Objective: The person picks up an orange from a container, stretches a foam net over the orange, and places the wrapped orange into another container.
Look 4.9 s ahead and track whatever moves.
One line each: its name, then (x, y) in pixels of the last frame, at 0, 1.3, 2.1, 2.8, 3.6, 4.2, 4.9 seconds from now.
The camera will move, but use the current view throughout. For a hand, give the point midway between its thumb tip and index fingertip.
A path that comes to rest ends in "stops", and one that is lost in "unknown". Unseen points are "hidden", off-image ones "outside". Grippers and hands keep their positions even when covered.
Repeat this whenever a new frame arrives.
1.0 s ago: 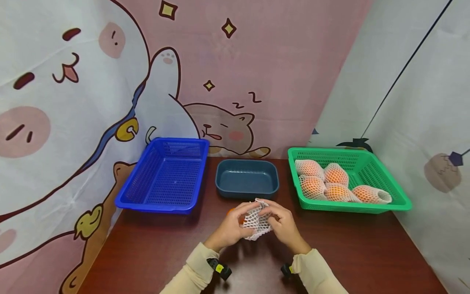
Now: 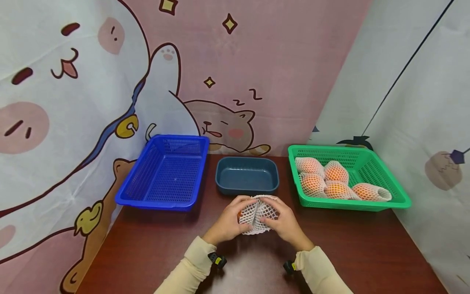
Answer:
orange: hidden (238, 217) (242, 205) (262, 213) (250, 213) (245, 213) (246, 210)
white foam net: (257, 215) (262, 213) (264, 215) (247, 214) (266, 212) (257, 202) (246, 196)
left hand: (261, 215) (248, 218) (251, 203) (269, 211) (256, 212) (253, 212) (248, 207)

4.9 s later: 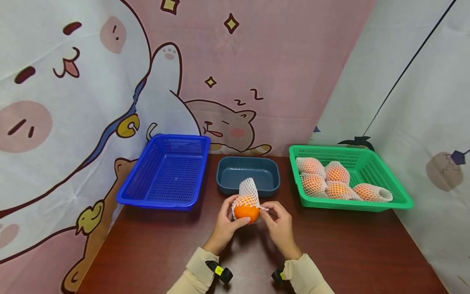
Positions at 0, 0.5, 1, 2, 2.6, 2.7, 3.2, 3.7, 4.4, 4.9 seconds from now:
orange: (247, 210) (241, 204) (244, 201) (261, 230) (269, 217) (271, 215) (272, 218) (283, 205) (348, 148) (362, 163)
white foam net: (248, 196) (245, 199) (245, 199) (259, 232) (265, 217) (267, 215) (269, 217) (280, 204) (345, 146) (358, 162)
left hand: (249, 207) (245, 203) (245, 203) (260, 227) (243, 208) (233, 203) (202, 201) stops
right hand: (266, 210) (255, 220) (253, 221) (265, 225) (271, 216) (274, 214) (277, 215) (289, 202) (357, 143) (370, 157)

